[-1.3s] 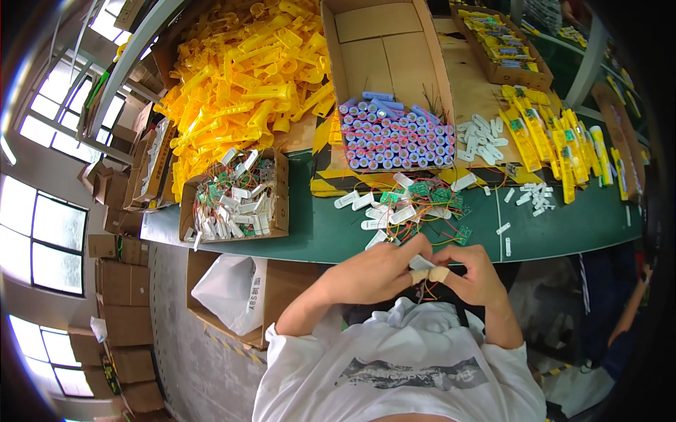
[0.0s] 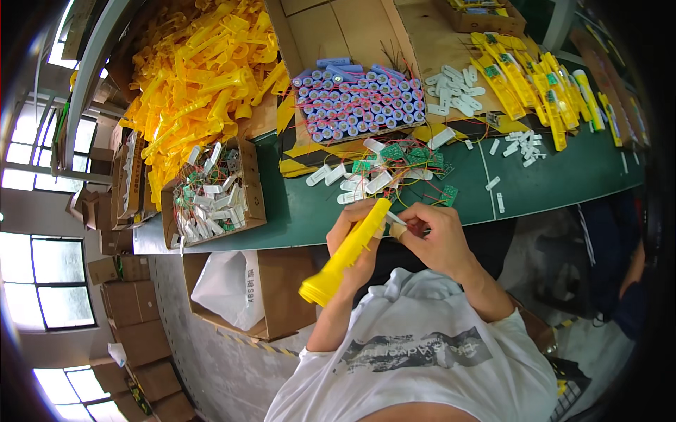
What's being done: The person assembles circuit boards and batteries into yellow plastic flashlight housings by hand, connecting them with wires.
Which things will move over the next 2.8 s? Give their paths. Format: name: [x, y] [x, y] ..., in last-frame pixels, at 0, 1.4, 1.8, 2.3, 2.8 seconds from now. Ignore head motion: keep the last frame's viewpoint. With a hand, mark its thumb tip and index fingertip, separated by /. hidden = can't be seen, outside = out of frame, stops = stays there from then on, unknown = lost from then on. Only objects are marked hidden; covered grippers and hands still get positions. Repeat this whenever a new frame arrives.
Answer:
yellow plastic flashlight housing: [344, 253] [343, 221] [295, 196] [288, 195] [289, 200]
green circuit board with wires and white end piece: [402, 225] [418, 233] [417, 257] [428, 240] [429, 241]
left hand: [383, 220]/[377, 212] [383, 209]/[375, 202] [330, 193]/[314, 184] [318, 191]/[304, 184] [326, 192]/[313, 185]
right hand: [394, 234]/[401, 225] [418, 223]/[416, 227] [422, 272]/[413, 245] [424, 257]/[430, 229] [423, 253]/[427, 227]

